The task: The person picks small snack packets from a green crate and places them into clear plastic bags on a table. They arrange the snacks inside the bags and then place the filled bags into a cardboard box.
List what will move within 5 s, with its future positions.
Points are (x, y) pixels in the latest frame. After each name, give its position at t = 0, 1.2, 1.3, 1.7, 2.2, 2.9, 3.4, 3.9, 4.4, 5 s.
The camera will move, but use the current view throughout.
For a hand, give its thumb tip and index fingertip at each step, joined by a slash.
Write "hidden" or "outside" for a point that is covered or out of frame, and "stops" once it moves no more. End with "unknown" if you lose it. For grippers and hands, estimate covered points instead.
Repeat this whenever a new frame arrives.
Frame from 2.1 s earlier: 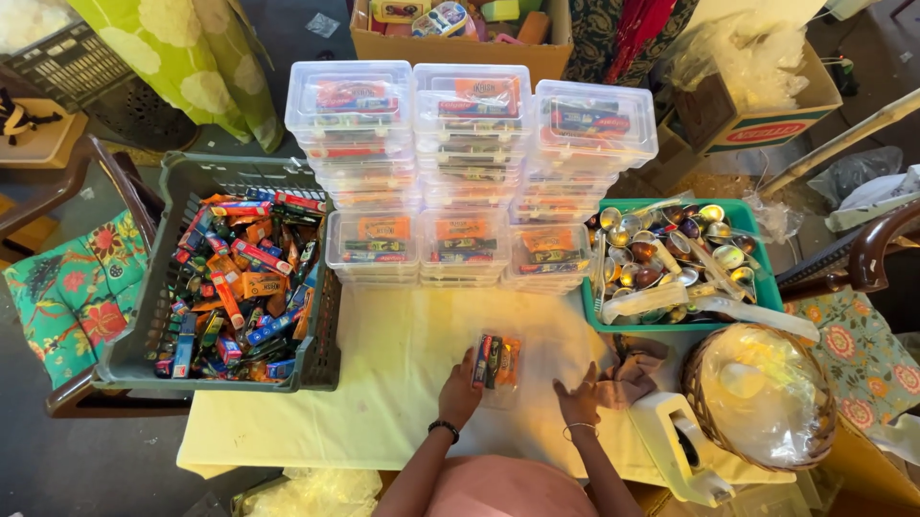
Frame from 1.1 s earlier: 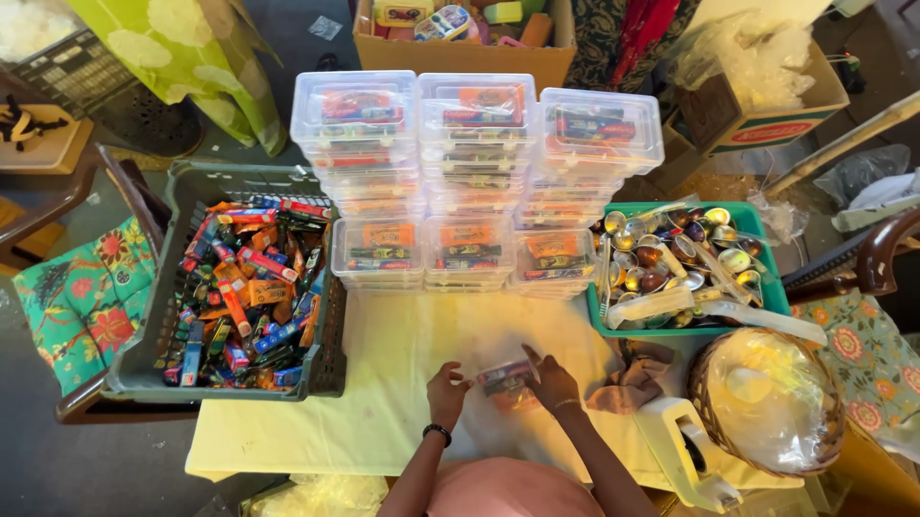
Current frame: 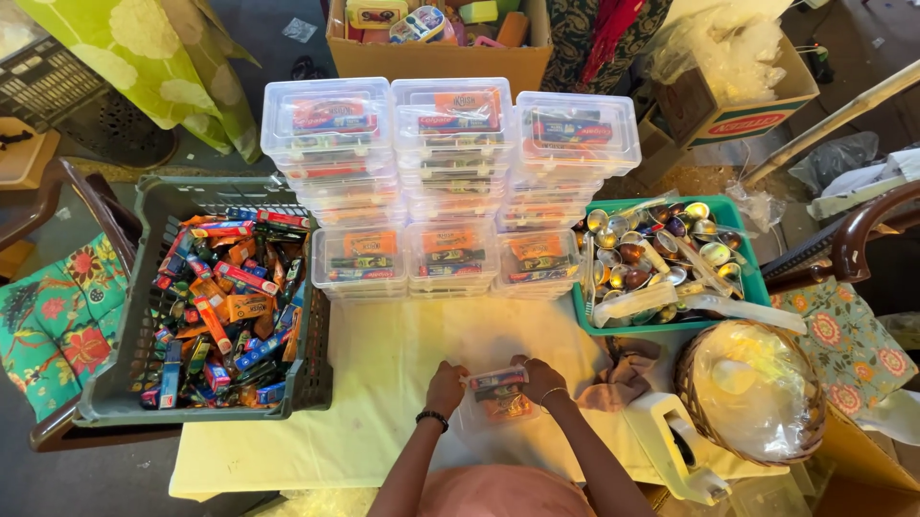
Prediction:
clear plastic box with packets: (502, 393) (547, 256) (531, 238) stops
blue and red packet: hidden hidden hidden hidden hidden hidden (230, 268) (221, 273) (226, 276) (277, 274)
orange packet: hidden hidden hidden hidden hidden hidden hidden (248, 285) (204, 292) (233, 285)
left hand: (461, 384)/(466, 376) (435, 391)/(443, 399) (434, 393)/(443, 399) (429, 392)/(438, 393) (445, 402)/(447, 406) (254, 312)/(222, 295) (278, 274)/(208, 247) (238, 279)/(224, 272) (225, 273)/(253, 262) (300, 285)/(303, 291)
right hand: (514, 388)/(513, 362) (526, 286)/(535, 287) (516, 285)/(524, 283) (526, 351)/(522, 348) (597, 340)/(595, 335) (492, 403)/(499, 378) (494, 395)/(501, 373) (492, 405)/(498, 383) (492, 409)/(499, 389) (492, 411)/(497, 391)

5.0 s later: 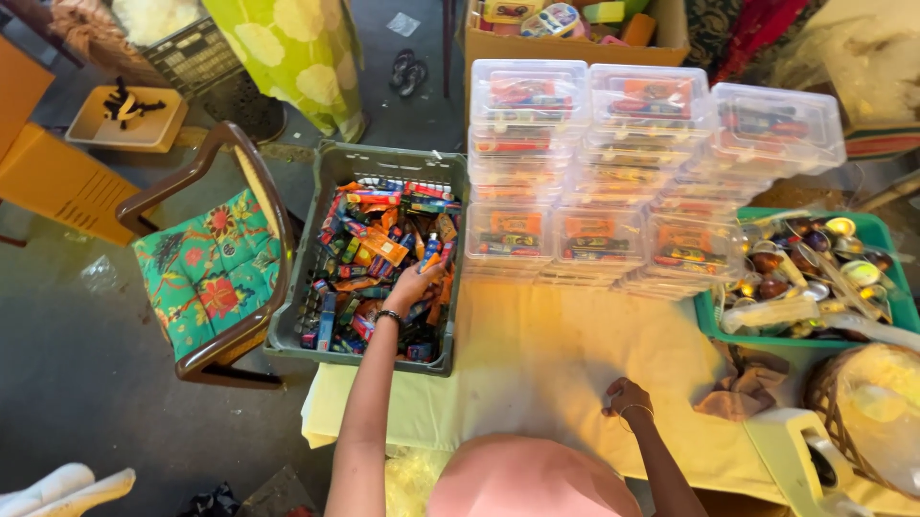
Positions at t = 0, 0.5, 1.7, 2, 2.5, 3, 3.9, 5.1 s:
blue and red packet: (430, 251) (390, 249) (520, 344) (563, 328) (573, 319) stops
orange packet: (395, 257) (415, 253) (551, 345) (553, 325) stops
small clear plastic bag: hidden hidden hidden hidden hidden (833, 380) (640, 333) (525, 388)
white rounded weight: outside outside outside outside outside outside outside (872, 376)
left hand: (442, 265)/(442, 271) (417, 249)/(405, 252) (546, 340)/(547, 343) (567, 333)/(568, 327) (823, 431)/(847, 422) (825, 409)/(824, 405) (628, 342)/(630, 338) (523, 393)/(521, 393)
right hand: (607, 414)/(612, 394) (597, 406)/(601, 387) (795, 395)/(795, 384) (847, 402)/(867, 411) (844, 386)/(878, 377) outside (867, 380)/(912, 367) (603, 395)/(604, 368)

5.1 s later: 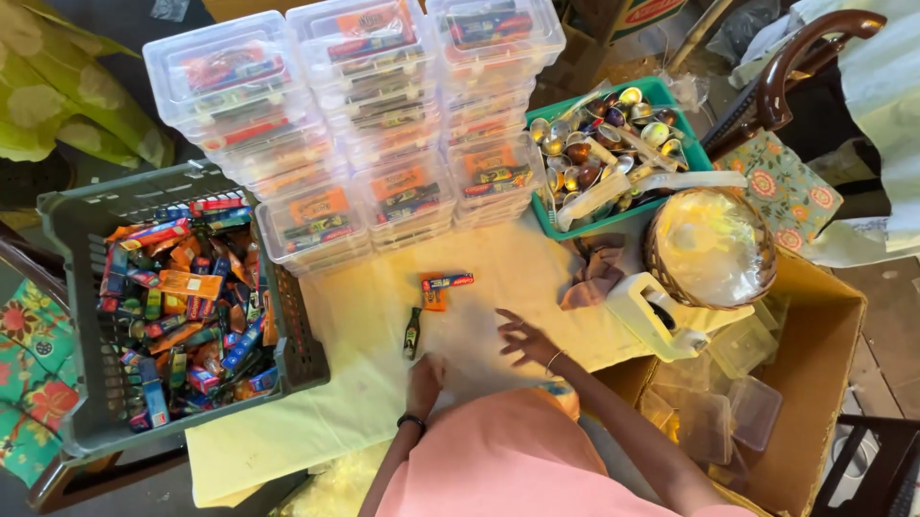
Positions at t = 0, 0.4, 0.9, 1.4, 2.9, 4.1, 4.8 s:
blue and red packet: (448, 281) (448, 281) (448, 281) (448, 281) (472, 288) (467, 314) (462, 334)
small clear plastic bag: (438, 359) (451, 354) (453, 336) (453, 339) (393, 307) (407, 317) (402, 319)
left hand: (440, 363)/(439, 364) (447, 353)/(446, 354) (461, 341)/(445, 338) (449, 336)/(453, 332) (396, 342)/(362, 314) (421, 342)/(423, 343) (428, 336)/(427, 333)
right hand: (504, 339)/(499, 314) (455, 360)/(445, 345) (465, 336)/(463, 320) (469, 340)/(473, 313) (479, 300)/(478, 287) (464, 338)/(469, 315) (485, 331)/(483, 327)

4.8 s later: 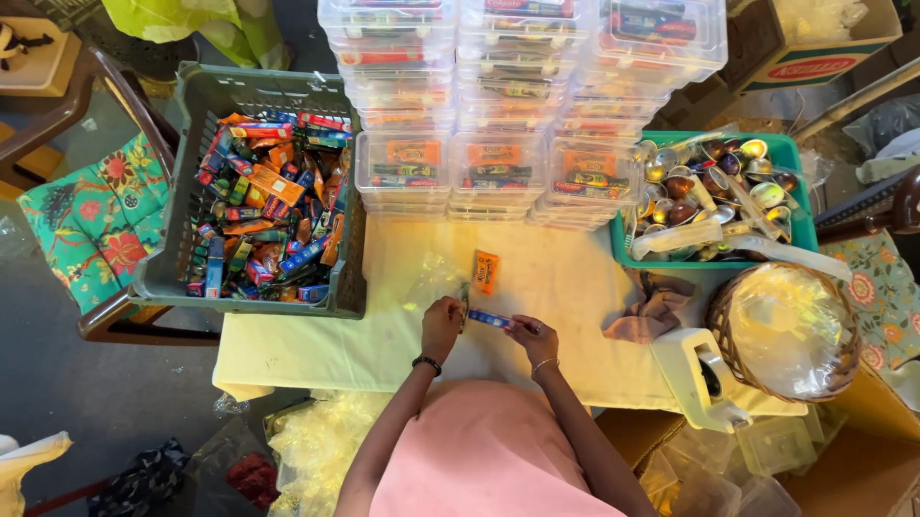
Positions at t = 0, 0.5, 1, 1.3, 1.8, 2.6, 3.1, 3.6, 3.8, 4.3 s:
blue and red packet: (489, 319) (487, 322) (466, 296) (477, 273) (440, 298) (436, 305) (420, 288) (418, 284) (421, 278) (445, 280)
orange packet: (484, 271) (484, 271) (484, 271) (484, 271) (484, 271) (484, 271) (485, 270) (488, 291) (501, 297) (510, 304)
small clear plastic bag: (438, 284) (452, 284) (473, 280) (489, 276) (454, 288) (465, 302) (438, 283) (440, 279) (439, 268) (462, 277)
left hand: (458, 308)/(458, 306) (463, 306)/(462, 302) (495, 315)/(496, 302) (508, 316)/(505, 303) (444, 290)/(445, 280) (458, 322)/(460, 305) (444, 300)/(434, 299) (448, 292)/(439, 293) (453, 280)/(448, 281) (476, 289)/(467, 280)
right hand: (513, 321)/(512, 317) (507, 324)/(502, 319) (499, 318)/(492, 308) (505, 305)/(494, 292) (475, 315)/(466, 305) (479, 305)/(479, 296) (492, 279)/(491, 269) (491, 298)/(499, 280) (511, 300)/(515, 300) (524, 306)/(523, 302)

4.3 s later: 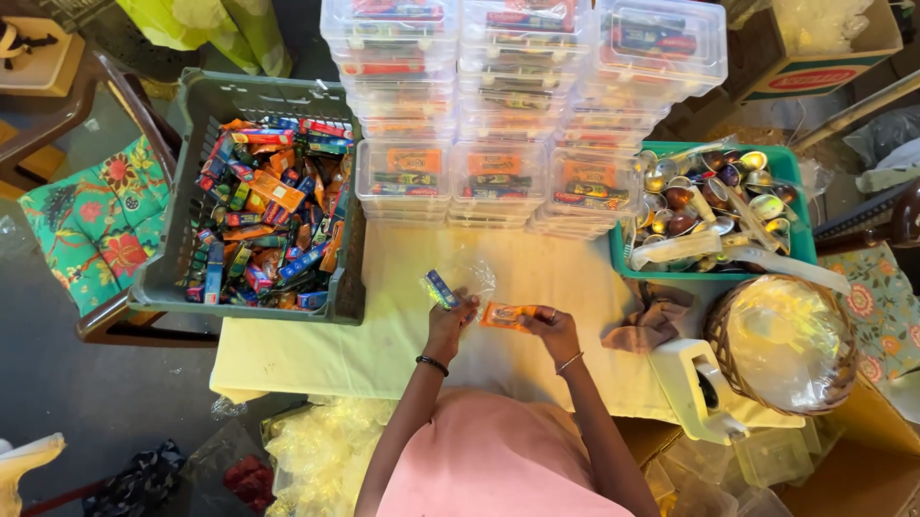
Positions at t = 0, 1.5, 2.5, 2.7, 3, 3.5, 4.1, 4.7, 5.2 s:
blue and red packet: (444, 290) (404, 312) (425, 306) (427, 305) (416, 303) (435, 300) (454, 311) (481, 318) (510, 322)
orange packet: (509, 316) (413, 298) (437, 295) (438, 293) (427, 294) (450, 292) (469, 309) (494, 320) (529, 325)
black and green packet: hidden (457, 311) (477, 300) (481, 300) (479, 313) (472, 284) (490, 303) (516, 321) (546, 335)
small clear plastic bag: (461, 287) (429, 303) (445, 299) (444, 296) (435, 292) (456, 293) (475, 315) (499, 324) (524, 330)
left hand: (475, 299)/(466, 289) (430, 306)/(432, 299) (454, 309)/(455, 300) (455, 311)/(457, 302) (452, 314)/(449, 290) (468, 316)/(470, 299) (479, 335)/(485, 319) (470, 346)/(465, 327) (308, 256)/(299, 240)
right hand: (523, 318)/(521, 313) (455, 315)/(463, 283) (504, 317)/(498, 305) (506, 320)/(503, 307) (511, 330)/(507, 317) (499, 315)/(508, 309) (503, 303)/(487, 313) (515, 324)/(502, 323) (542, 339)/(530, 333)

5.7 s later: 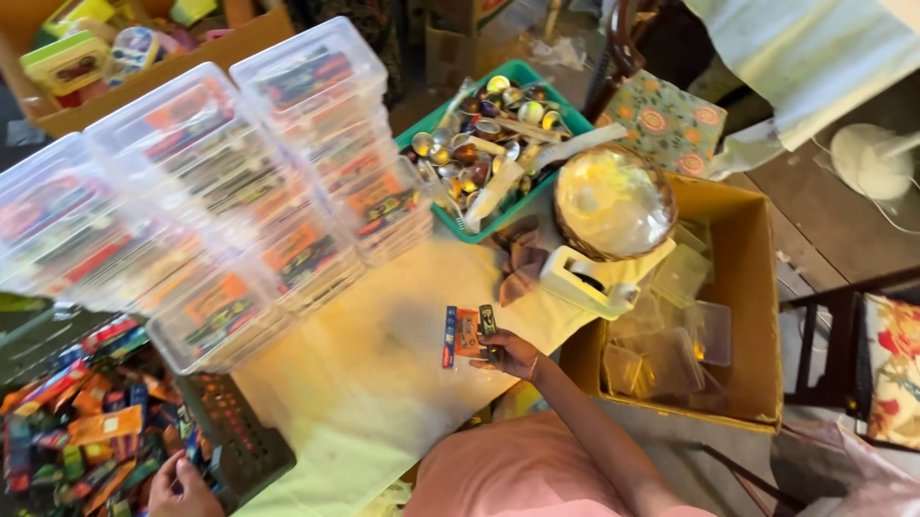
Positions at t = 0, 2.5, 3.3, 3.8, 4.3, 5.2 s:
blue and red packet: (450, 336) hidden hidden (445, 288) stops
orange packet: (467, 332) (463, 270) (462, 280) stops
black and green packet: (487, 329) hidden hidden (477, 285) stops
small clear plastic bag: (469, 336) (474, 267) (455, 295) stops
small empty clear plastic container: hidden hidden (412, 305) (414, 329) (444, 332) (418, 340)
right hand: (482, 337)/(471, 334) (475, 244)/(476, 246) (448, 286)/(446, 288) (444, 327)/(437, 327) (445, 358)/(422, 332) (439, 362)/(415, 328)

